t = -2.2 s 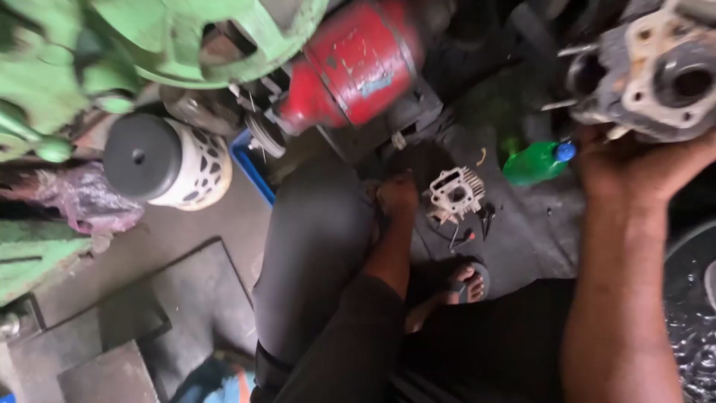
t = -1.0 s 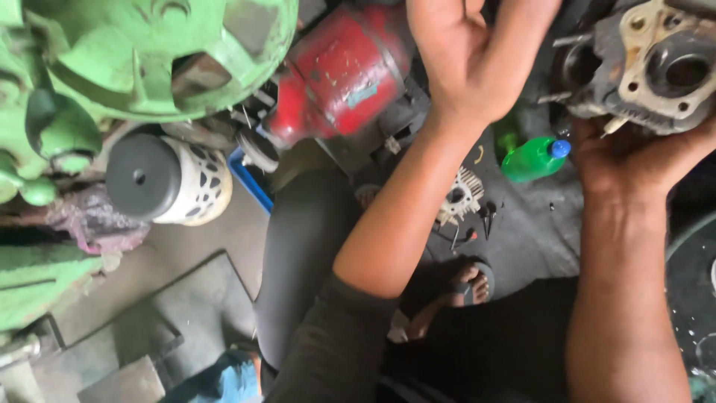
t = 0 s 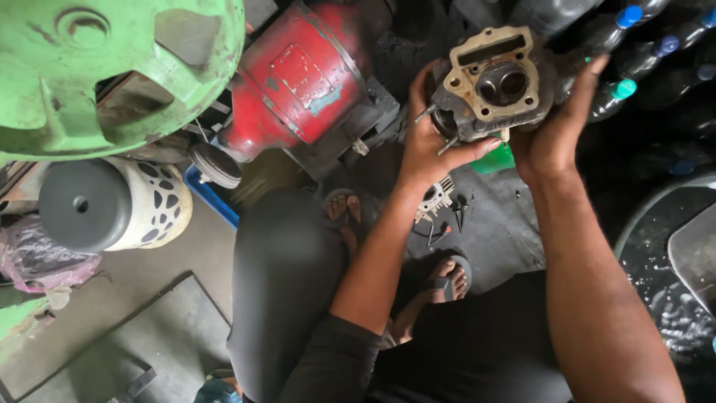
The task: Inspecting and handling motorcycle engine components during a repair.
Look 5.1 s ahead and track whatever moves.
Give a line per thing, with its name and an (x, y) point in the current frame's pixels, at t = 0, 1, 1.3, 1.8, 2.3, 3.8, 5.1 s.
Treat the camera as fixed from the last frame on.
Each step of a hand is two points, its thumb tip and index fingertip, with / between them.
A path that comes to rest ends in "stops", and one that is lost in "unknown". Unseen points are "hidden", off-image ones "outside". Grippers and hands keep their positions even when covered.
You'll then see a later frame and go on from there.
dirty gray metal cylinder head with studs: (498, 87) (485, 97) (517, 116) (486, 110) (490, 107) (471, 67) (444, 66)
left hand: (493, 147)/(443, 64) (494, 141)/(456, 87) (528, 169)/(448, 87) (478, 129)/(452, 105) (465, 117)/(464, 106) (484, 81)/(434, 78) (450, 73)/(415, 73)
right hand: (601, 66)/(522, 44) (597, 81)/(541, 49) (611, 84)/(555, 59) (596, 42)/(505, 47) (583, 40)/(500, 60) (530, 49)/(484, 47) (483, 49)/(449, 46)

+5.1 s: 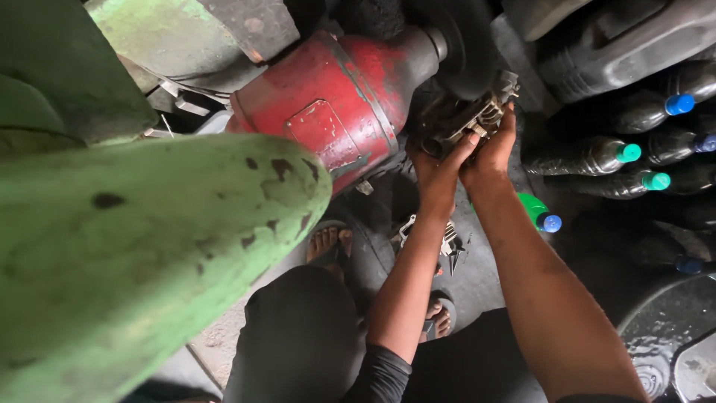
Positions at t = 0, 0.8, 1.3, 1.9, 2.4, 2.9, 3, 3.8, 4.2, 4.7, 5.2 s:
dirty gray metal cylinder head with studs: (464, 116) (460, 115) (463, 115) (470, 112) (445, 120) (463, 115) (465, 112) (460, 117) (469, 112) (466, 112) (458, 127)
left hand: (474, 138)/(430, 115) (473, 134)/(446, 101) (476, 130)/(453, 103) (481, 125)/(457, 101) (464, 131)/(417, 109) (477, 125)/(443, 99) (477, 125)/(452, 104) (474, 135)/(422, 110) (479, 133)/(435, 102) (480, 135)/(426, 106) (479, 153)/(415, 133)
right hand: (510, 105)/(474, 90) (506, 102)/(467, 88) (509, 101)/(471, 87) (514, 102)/(479, 85) (489, 109)/(453, 96) (506, 104)/(472, 88) (507, 99)/(473, 85) (511, 112)/(475, 95) (521, 110)/(484, 87) (517, 109)/(482, 90) (512, 119)/(475, 107)

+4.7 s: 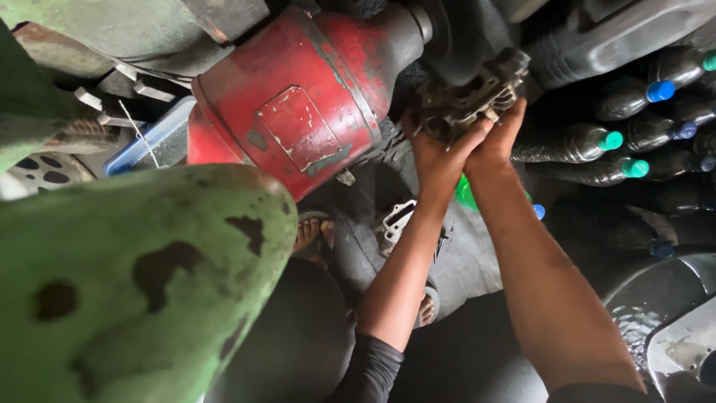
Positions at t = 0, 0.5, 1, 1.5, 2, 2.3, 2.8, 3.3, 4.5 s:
dirty gray metal cylinder head with studs: (468, 98) (459, 115) (489, 114) (517, 103) (505, 96) (487, 100) (473, 106) (489, 97) (510, 86)
left hand: (486, 125)/(426, 92) (486, 146)/(413, 122) (510, 150)/(448, 107) (529, 141)/(499, 98) (516, 130)/(504, 101) (505, 135)/(453, 91) (498, 134)/(432, 106) (499, 122)/(476, 90) (515, 115)/(500, 87)
right hand: (520, 96)/(484, 75) (514, 107)/(475, 93) (547, 112)/(505, 87) (567, 107)/(527, 80) (556, 99)/(518, 71) (540, 99)/(502, 78) (529, 91)/(487, 76) (541, 90)/(502, 68) (556, 92)/(521, 63)

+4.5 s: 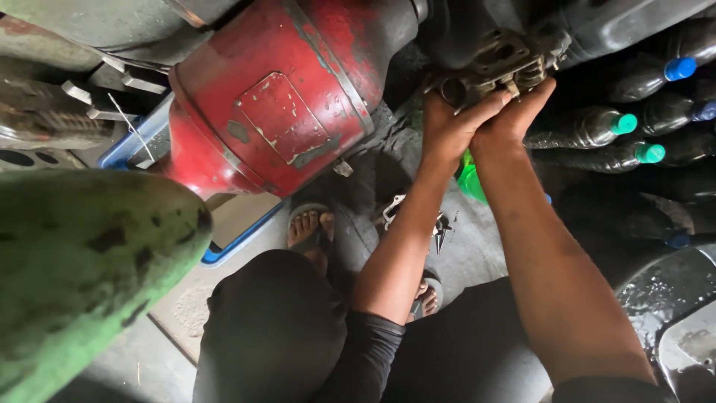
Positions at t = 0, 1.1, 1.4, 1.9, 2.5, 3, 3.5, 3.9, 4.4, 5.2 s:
dirty gray metal cylinder head with studs: (498, 67) (502, 65) (501, 68) (511, 61) (507, 64) (507, 61) (496, 67) (488, 97) (534, 99) (472, 103)
left hand: (501, 96)/(486, 68) (508, 100)/(496, 67) (508, 106)/(474, 63) (513, 95)/(500, 59) (505, 86)/(497, 66) (504, 84)/(496, 64) (502, 94)/(495, 74) (501, 141)/(437, 93) (490, 162)/(468, 100) (502, 142)/(448, 94)
right hand: (548, 72)/(510, 43) (554, 80)/(514, 46) (560, 77)/(519, 43) (563, 73)/(524, 44) (553, 66)/(517, 42) (553, 64)/(515, 41) (546, 75)/(510, 44) (540, 94)/(507, 78) (592, 91)/(541, 71) (523, 86)/(485, 81)

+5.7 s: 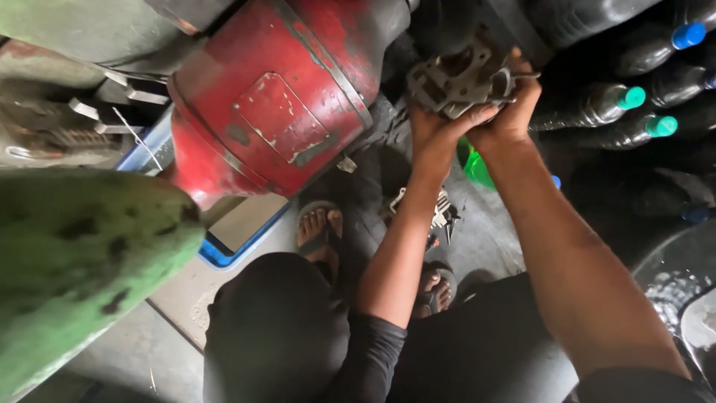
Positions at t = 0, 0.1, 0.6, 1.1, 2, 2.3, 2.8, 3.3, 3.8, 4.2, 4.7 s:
dirty gray metal cylinder head with studs: (463, 78) (466, 74) (452, 68) (432, 70) (449, 65) (450, 66) (453, 62) (428, 73) (436, 72) (431, 76) (432, 79)
left hand: (489, 112)/(459, 69) (493, 111)/(470, 69) (485, 89)/(471, 69) (465, 81)/(441, 64) (472, 76)/(462, 56) (473, 77)/(453, 48) (481, 78)/(469, 58) (457, 82)/(445, 65) (463, 79)/(448, 62) (464, 88)/(439, 67) (469, 97)/(434, 70)
right hand: (520, 61)/(479, 49) (526, 51)/(490, 44) (508, 54)/(467, 42) (488, 58)/(442, 49) (502, 40)/(467, 30) (503, 45)/(469, 34) (510, 49)/(466, 34) (488, 54)/(445, 46) (488, 55)/(452, 45) (490, 58)/(448, 49) (490, 64)/(450, 60)

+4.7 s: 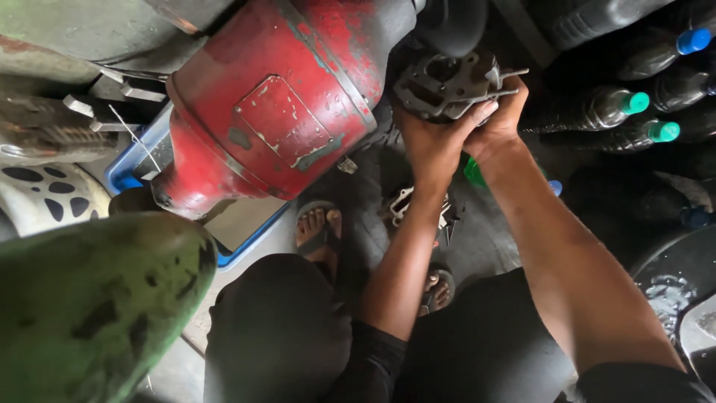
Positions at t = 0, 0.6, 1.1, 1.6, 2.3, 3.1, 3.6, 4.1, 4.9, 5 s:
dirty gray metal cylinder head with studs: (450, 83) (485, 71) (470, 83) (494, 103) (475, 111) (455, 94) (442, 85) (445, 84) (448, 87) (452, 84)
left hand: (491, 105)/(454, 74) (523, 106)/(487, 66) (515, 114)/(445, 68) (492, 154)/(425, 113) (463, 156)/(423, 108) (480, 125)/(465, 101) (474, 107)/(441, 85) (478, 109)/(441, 87) (484, 112)/(457, 95) (487, 112)/(461, 88)
right hand: (510, 68)/(468, 62) (539, 62)/(502, 51) (534, 65)/(496, 64) (554, 81)/(521, 78) (537, 74)/(482, 71) (531, 67)/(462, 58) (497, 57)/(451, 50) (501, 57)/(459, 47) (506, 58)/(468, 50) (516, 56)/(484, 43)

